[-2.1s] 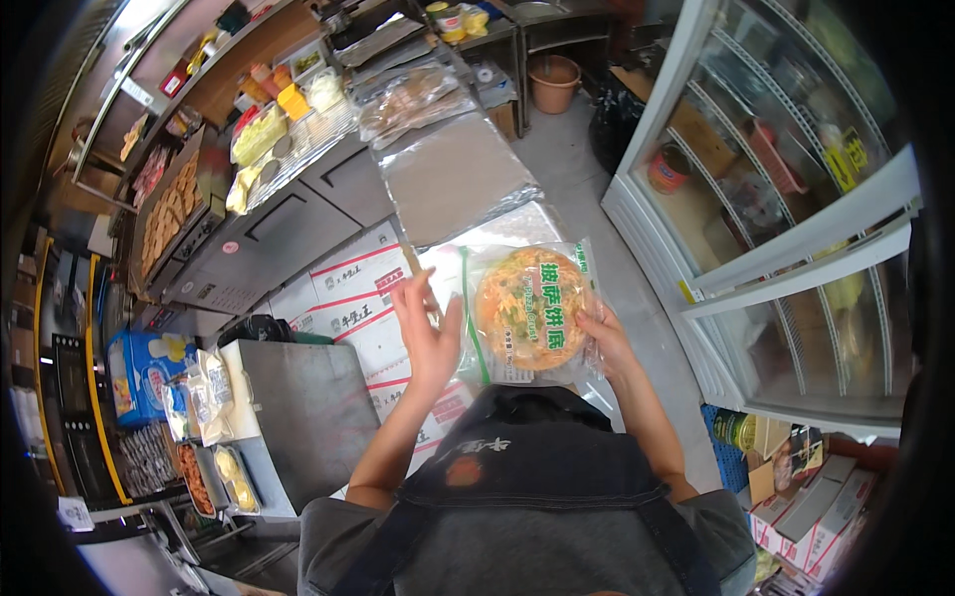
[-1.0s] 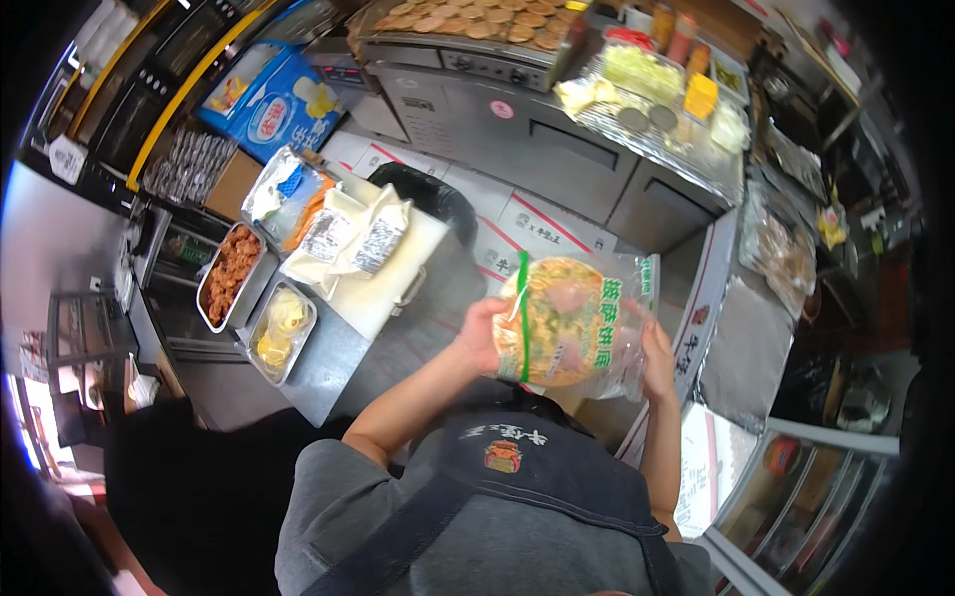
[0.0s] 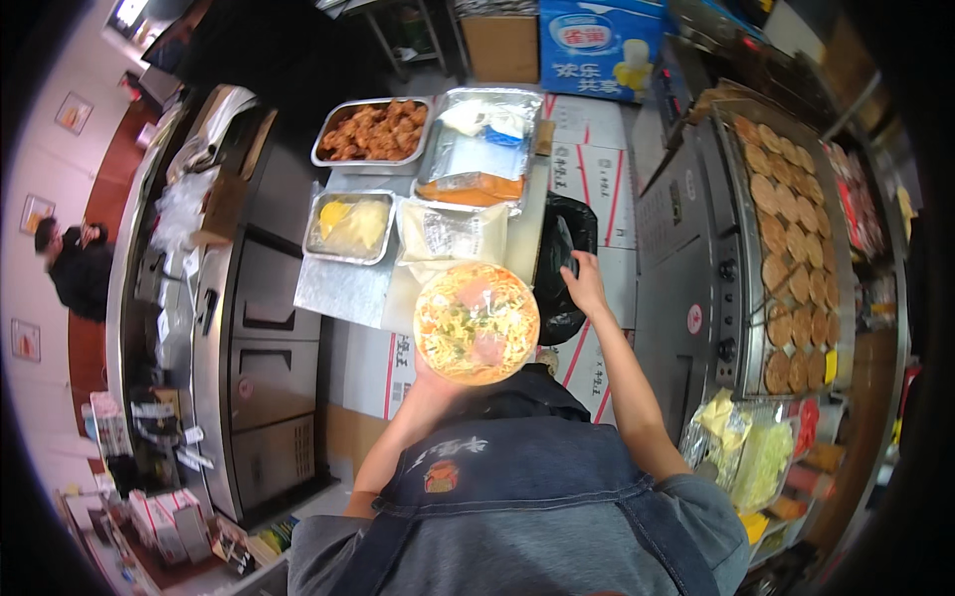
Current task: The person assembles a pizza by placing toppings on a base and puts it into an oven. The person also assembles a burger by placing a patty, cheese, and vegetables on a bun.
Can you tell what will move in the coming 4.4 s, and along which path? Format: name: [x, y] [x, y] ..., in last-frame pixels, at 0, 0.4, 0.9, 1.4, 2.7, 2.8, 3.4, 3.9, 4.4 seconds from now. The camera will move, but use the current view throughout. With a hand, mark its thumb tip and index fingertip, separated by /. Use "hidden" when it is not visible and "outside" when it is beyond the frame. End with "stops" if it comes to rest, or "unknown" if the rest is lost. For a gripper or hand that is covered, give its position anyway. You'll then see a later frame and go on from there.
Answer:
small pizza with ham and cheese: [476, 323] [499, 303] [500, 309] [503, 300] [565, 337] [568, 339] [615, 321] [696, 334] [630, 376]
clear plastic film: [476, 313] [509, 292] [546, 275] [576, 307] [554, 396] [555, 397] [565, 333] [614, 329] hidden
left hand: [429, 312]/[467, 292] [462, 283]/[504, 267] [472, 275]/[508, 266] [446, 259]/[509, 253] [528, 282]/[568, 301] [535, 282]/[574, 303] [571, 305]/[584, 309] [589, 334]/[598, 326] [615, 327]/[626, 338]
right hand: [565, 268]/[576, 255] [519, 302]/[540, 288] [560, 260]/[557, 273] [579, 282]/[575, 296] [621, 289]/[585, 294] [627, 301]/[588, 301] [670, 326]/[643, 304] [728, 371]/[716, 335] [677, 402]/[658, 372]

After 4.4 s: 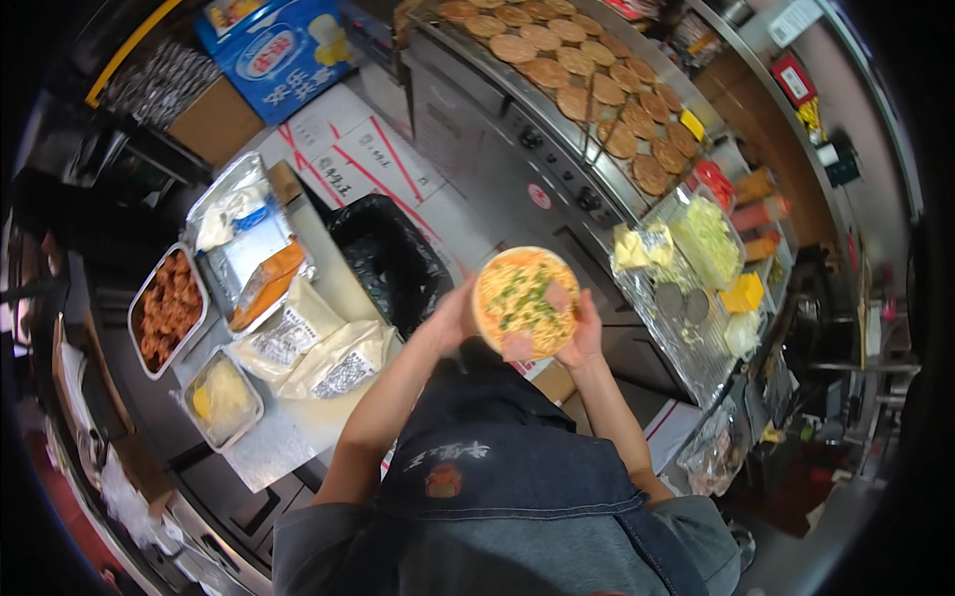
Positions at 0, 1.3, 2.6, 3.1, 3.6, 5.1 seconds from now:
small pizza with ham and cheese: [527, 304] [519, 342] [539, 353] [541, 358] [540, 354] [514, 288]
stainless steel fridge door: [545, 235] [541, 251] [476, 253] stops
handful of diced meat topping: hidden hidden hidden [579, 283] [578, 271] [514, 272]
left hand: [477, 278]/[495, 275] [491, 325]/[511, 315] [509, 347]/[531, 342] [504, 352]/[532, 348] [502, 351]/[530, 341] [468, 267]/[502, 235]
right hand: [586, 289]/[545, 280] [544, 330]/[542, 322] [581, 282]/[578, 278] [573, 281]/[574, 279] [581, 268]/[579, 269] [551, 298]/[523, 275]

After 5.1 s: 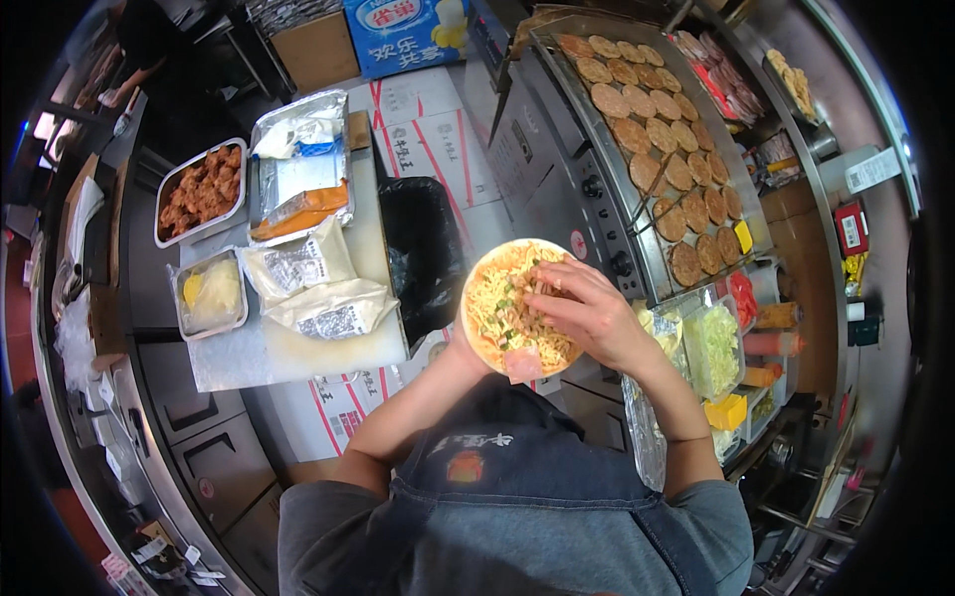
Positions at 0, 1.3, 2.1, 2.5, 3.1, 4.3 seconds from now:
small pizza with ham and cheese: [522, 308] [513, 299] [480, 300] [476, 294] [558, 202] [377, 32]
handful of diced meat topping: [528, 291] [506, 305] [474, 307] [467, 293] hidden [380, 32]
left hand: [489, 273]/[531, 257] [464, 265]/[514, 244] [433, 274]/[483, 252] [429, 264]/[483, 242] [537, 184]/[566, 165] [345, 28]/[364, 23]
right hand: [552, 328]/[535, 296] [507, 361]/[491, 303] [510, 386]/[490, 309] [496, 382]/[479, 294] [556, 256]/[541, 179] [437, 4]/outside

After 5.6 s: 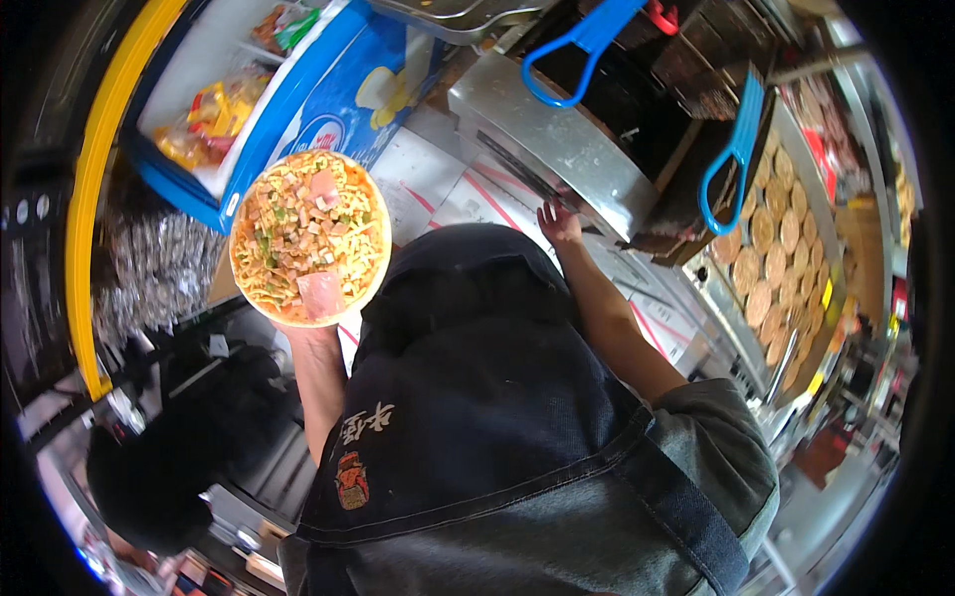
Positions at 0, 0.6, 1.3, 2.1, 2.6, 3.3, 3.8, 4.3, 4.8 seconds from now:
small pizza with ham and cheese: [310, 238] [243, 210] [153, 291] hidden hidden hidden hidden hidden hidden
handful of diced meat topping: [309, 232] [242, 206] [139, 292] hidden hidden hidden hidden hidden hidden
glass oven door with silver handle: hidden hidden hidden [101, 64] [168, 73] [167, 61] [172, 58] [155, 50] hidden
left hand: [247, 269]/[272, 222] [186, 238]/[209, 195] [130, 322]/[134, 282] unknown

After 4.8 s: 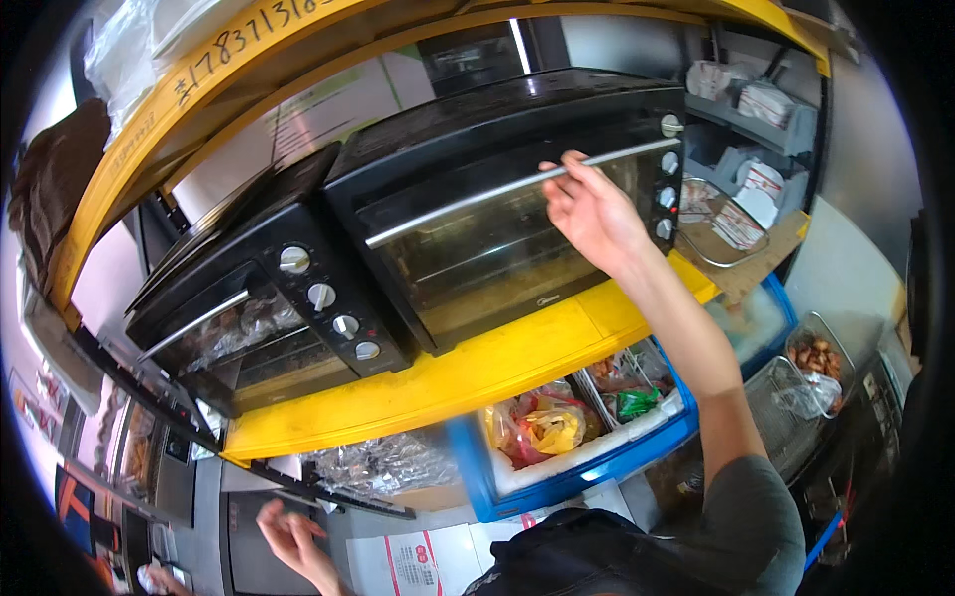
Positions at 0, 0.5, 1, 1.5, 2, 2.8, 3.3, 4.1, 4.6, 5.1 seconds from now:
left hand: [294, 516]/[284, 508] [515, 535]/[518, 508] outside [673, 348]/[669, 338] [646, 194]/[643, 192] outside unknown
right hand: [575, 165]/[570, 161] [543, 470]/[515, 470] outside outside outside outside unknown

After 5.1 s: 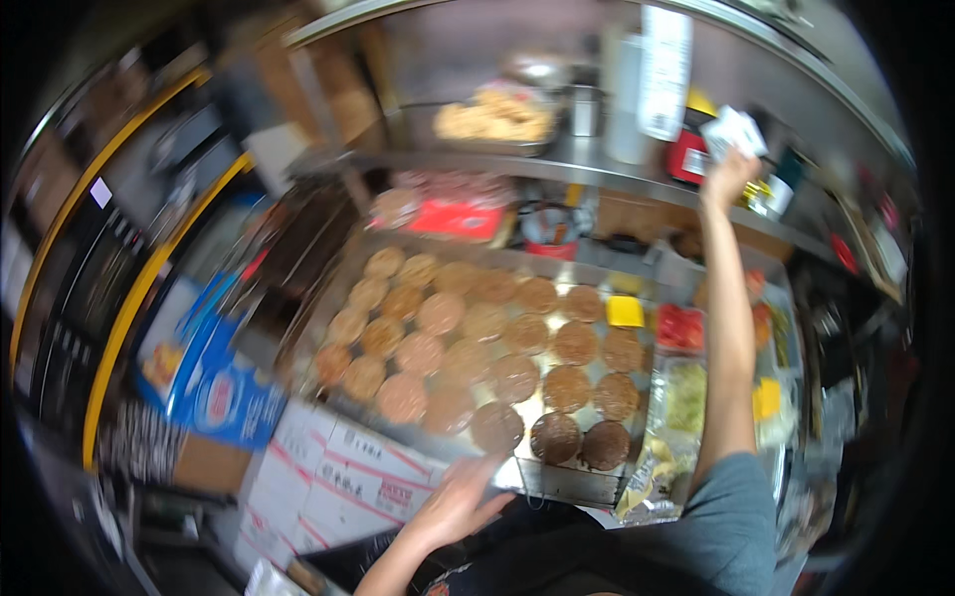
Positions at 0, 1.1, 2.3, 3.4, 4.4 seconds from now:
long white order receipt: [733, 136] outside [725, 556] [825, 393] [817, 208]
left hand: [511, 496]/[505, 454] [550, 538]/[567, 510] [658, 483]/[675, 489] [672, 492]/[694, 472] [657, 534]/[677, 525]
right hand: [730, 147]/[733, 147] [641, 582]/[625, 571] [711, 546]/[694, 531] [799, 392]/[784, 392] [831, 201]/[840, 194]

